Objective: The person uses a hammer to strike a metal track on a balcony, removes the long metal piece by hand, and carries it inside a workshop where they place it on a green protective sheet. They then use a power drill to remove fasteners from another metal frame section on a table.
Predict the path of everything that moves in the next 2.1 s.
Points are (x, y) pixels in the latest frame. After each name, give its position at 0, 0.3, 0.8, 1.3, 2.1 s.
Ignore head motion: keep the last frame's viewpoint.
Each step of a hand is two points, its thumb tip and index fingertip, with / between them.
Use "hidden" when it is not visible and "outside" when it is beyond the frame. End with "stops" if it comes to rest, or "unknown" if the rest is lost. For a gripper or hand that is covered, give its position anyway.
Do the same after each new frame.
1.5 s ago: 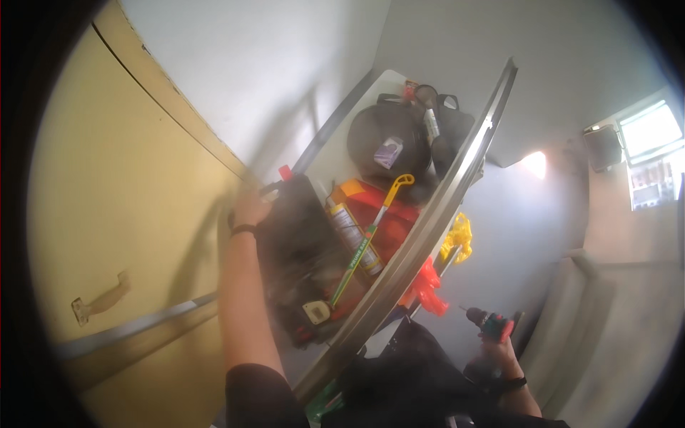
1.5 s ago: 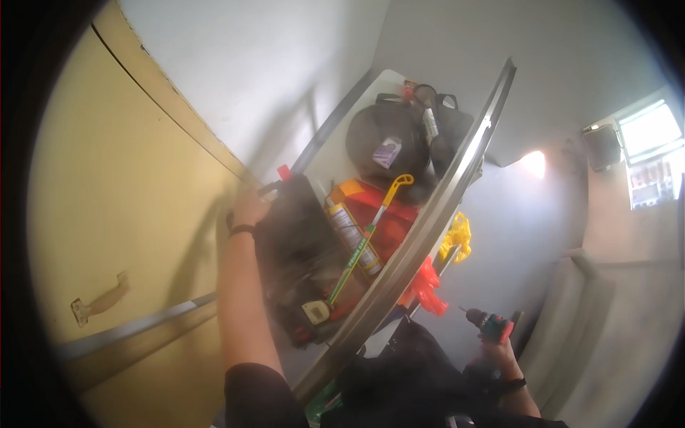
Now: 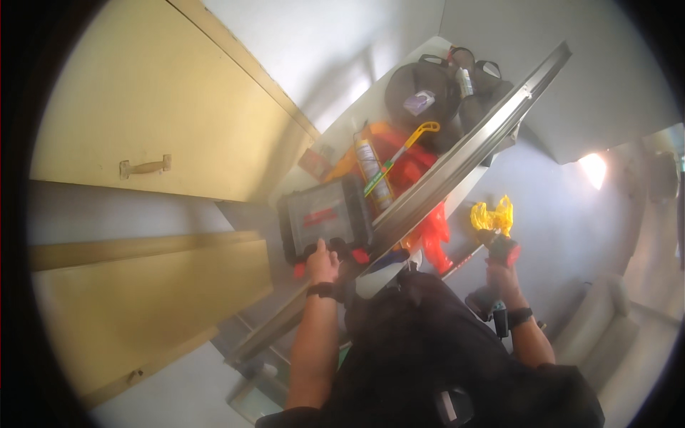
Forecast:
red and black cordless drill: (503, 251) (509, 254) (512, 250) (511, 266) (492, 279)
left hand: (319, 238)/(327, 244) (318, 238)/(325, 245) (286, 190)/(287, 185) (308, 192)/(310, 178) (314, 220)/(312, 206)
right hand: (490, 267)/(490, 260) (496, 271)/(496, 264) (500, 267)/(498, 262) (498, 281)/(497, 276) (476, 296)/(477, 290)

